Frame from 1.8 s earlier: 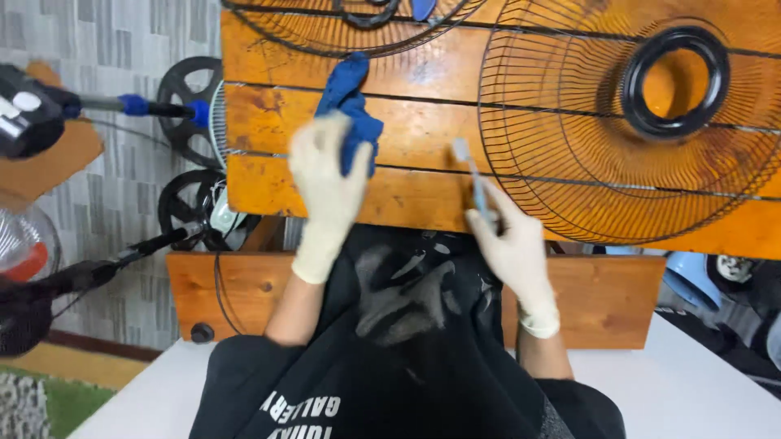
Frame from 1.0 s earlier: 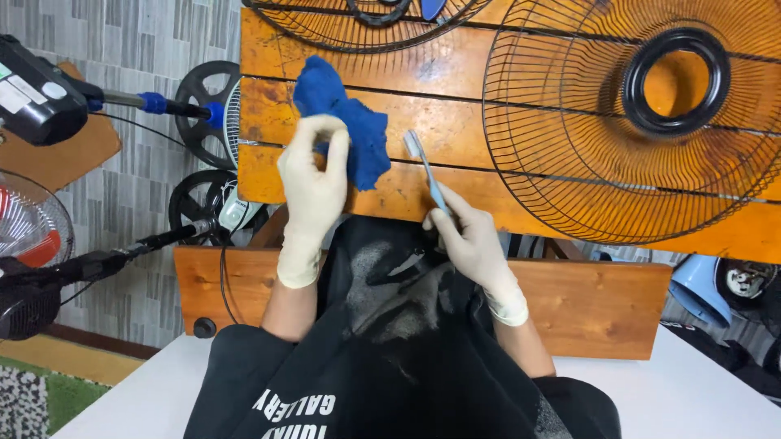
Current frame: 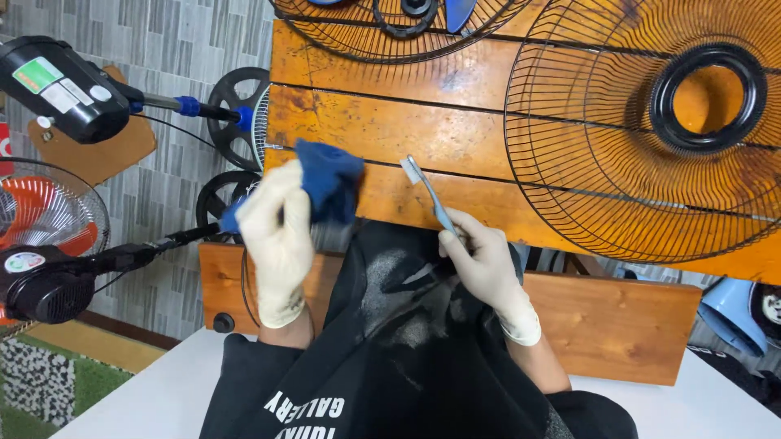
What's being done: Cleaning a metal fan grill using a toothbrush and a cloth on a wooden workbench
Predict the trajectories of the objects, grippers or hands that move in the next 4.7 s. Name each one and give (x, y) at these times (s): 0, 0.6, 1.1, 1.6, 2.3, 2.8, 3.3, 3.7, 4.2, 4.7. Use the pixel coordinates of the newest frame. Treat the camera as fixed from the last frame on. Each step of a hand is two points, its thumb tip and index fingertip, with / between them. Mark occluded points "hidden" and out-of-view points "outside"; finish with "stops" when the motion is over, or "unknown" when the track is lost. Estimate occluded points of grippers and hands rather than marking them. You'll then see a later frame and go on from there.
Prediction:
light blue toothbrush: (432, 198) (434, 221) (717, 77) (687, 71) (588, 183) (581, 187) (571, 148) (533, 178) (568, 162) (558, 184)
blue cloth: (322, 183) (415, 178) (382, 119) (371, 120) stops
left hand: (297, 181)/(324, 189) (419, 150)/(411, 177) (367, 91)/(366, 73) (509, 199)/(498, 155) (547, 198)/(525, 116) (542, 199)/(522, 116) (540, 200)/(522, 116) stops
right hand: (446, 233)/(435, 215) (439, 237)/(426, 213) (701, 111)/(693, 98) (678, 109)/(673, 121) (601, 218)/(609, 192) (587, 229)/(594, 200) (569, 187)/(579, 162) (531, 215)/(542, 192) (563, 200)/(576, 177) (559, 221)/(570, 196)

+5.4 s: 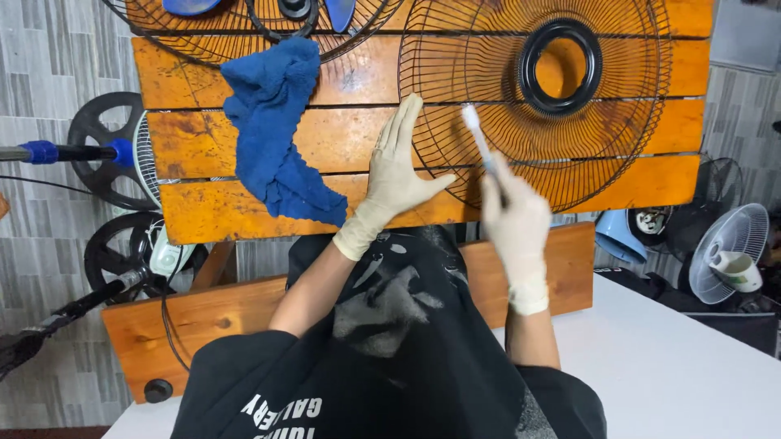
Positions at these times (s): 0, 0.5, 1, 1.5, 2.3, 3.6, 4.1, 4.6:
light blue toothbrush: (481, 143) (475, 132) (446, 140) (463, 165) (461, 90) (474, 125) (450, 163) (342, 191)
left hand: (451, 177)/(421, 99) (453, 175)/(423, 97) (453, 175)/(423, 94) (455, 175)/(423, 96) (457, 179)/(423, 98) (454, 177)/(420, 97) (336, 153)/(299, 129) (262, 160)/(289, 144)
right hand: (490, 177)/(493, 156) (481, 167)/(486, 142) (459, 170)/(459, 147) (474, 197)/(475, 174) (469, 126)/(474, 99) (481, 158)/(485, 139) (453, 192)/(456, 161) (357, 220)/(344, 200)

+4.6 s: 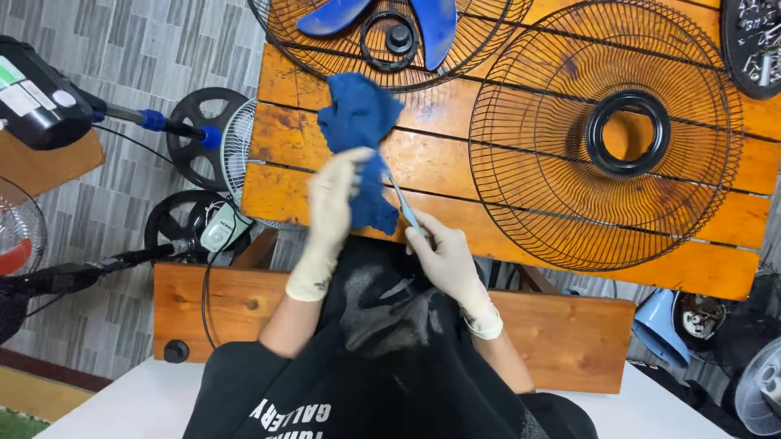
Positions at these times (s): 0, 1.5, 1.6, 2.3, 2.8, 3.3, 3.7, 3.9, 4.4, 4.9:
light blue toothbrush: (403, 202) (621, 98) (616, 99) (552, 194) (543, 180) (529, 152) (532, 165) (539, 193) (533, 170) (524, 198)
blue cloth: (361, 140) (381, 142) stops
left hand: (347, 158)/(371, 151) (456, 198)/(455, 173) (468, 201)/(464, 170) (518, 198)/(500, 131) (515, 197)/(496, 128) (517, 199)/(495, 127) (516, 197)/(496, 125) (517, 195)/(495, 124) (517, 201)/(494, 127) (517, 194)/(494, 124)
right hand: (409, 231)/(402, 211) (609, 131)/(604, 141) (609, 133)/(605, 143) (562, 219)/(568, 209) (546, 209)/(553, 194) (530, 182)/(540, 164) (535, 194)/(542, 175) (546, 226)/(550, 207) (536, 203)/(546, 181) (534, 229)/(539, 209)

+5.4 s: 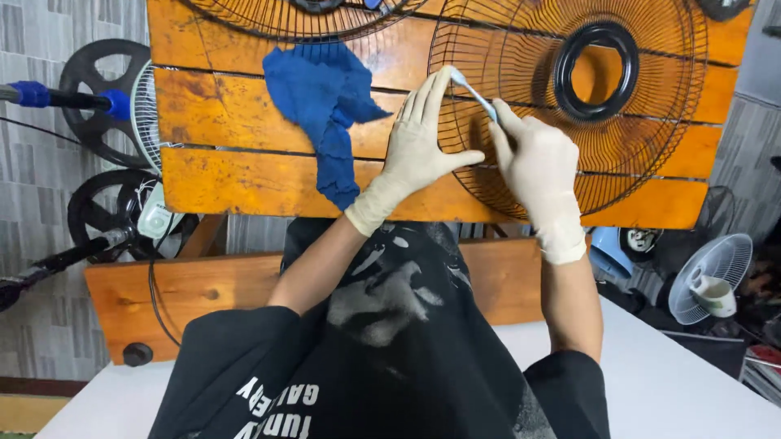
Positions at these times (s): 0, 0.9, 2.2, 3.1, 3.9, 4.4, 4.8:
light blue toothbrush: (477, 98) (517, 150) (499, 137) (508, 82) (523, 76) (501, 95) (498, 146)
right hand: (494, 127)/(496, 101) (532, 182)/(534, 157) (516, 166)/(516, 143) (525, 113)/(526, 91) (540, 104)/(539, 81) (518, 114)/(514, 95) (519, 173)/(520, 147)

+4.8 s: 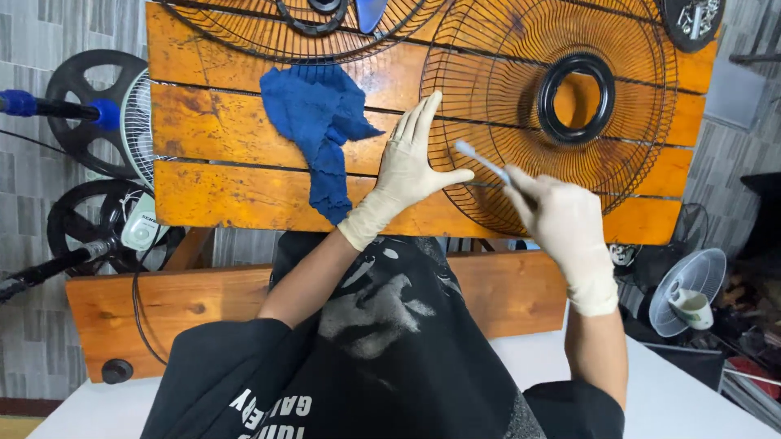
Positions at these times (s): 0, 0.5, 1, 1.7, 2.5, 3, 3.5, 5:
light blue toothbrush: (487, 165) (495, 165) (487, 28) (473, 121) (559, 99) (438, 164) (363, 194) (487, 122)
blue cloth: (317, 124) (317, 124) (317, 124) (317, 124) (317, 124) (319, 125) (347, 130) (315, 123)
left hand: (473, 175)/(436, 94) (474, 174)/(436, 91) (473, 179)/(439, 93) (472, 179)/(438, 92) (480, 208)/(449, 136) (299, 120)/(293, 113) (347, 151)/(337, 121) (468, 180)/(449, 125)
right hand: (507, 190)/(508, 166) (507, 195)/(513, 172) (494, 59)/(498, 38) (494, 151)/(490, 137) (558, 129)/(562, 116) (447, 198)/(445, 181) (376, 204)/(356, 187) (504, 141)/(499, 121)

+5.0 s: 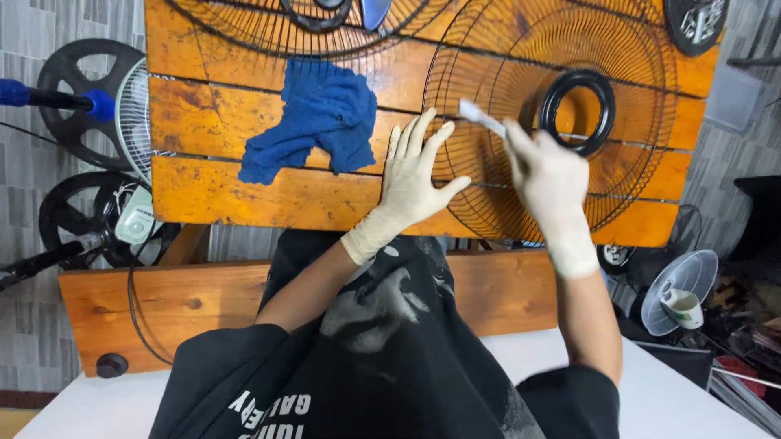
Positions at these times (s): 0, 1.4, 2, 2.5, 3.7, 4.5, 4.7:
light blue toothbrush: (491, 123) (504, 177) (498, 164) (478, 77) (492, 54) (358, 180) (357, 191)
blue cloth: (316, 119) (316, 119) (316, 119) (316, 119) (316, 119) (330, 140) (330, 142)
left hand: (469, 180)/(453, 125) (467, 178)/(451, 123) (467, 178)/(439, 110) (468, 180)/(438, 114) (468, 183)/(441, 113) (302, 152)/(303, 130) (327, 150)/(294, 103)
right hand: (507, 143)/(502, 123) (527, 191)/(516, 178) (521, 180)/(512, 170) (501, 91)/(499, 74) (510, 84)/(508, 58) (362, 188)/(344, 183) (348, 194)/(337, 210)

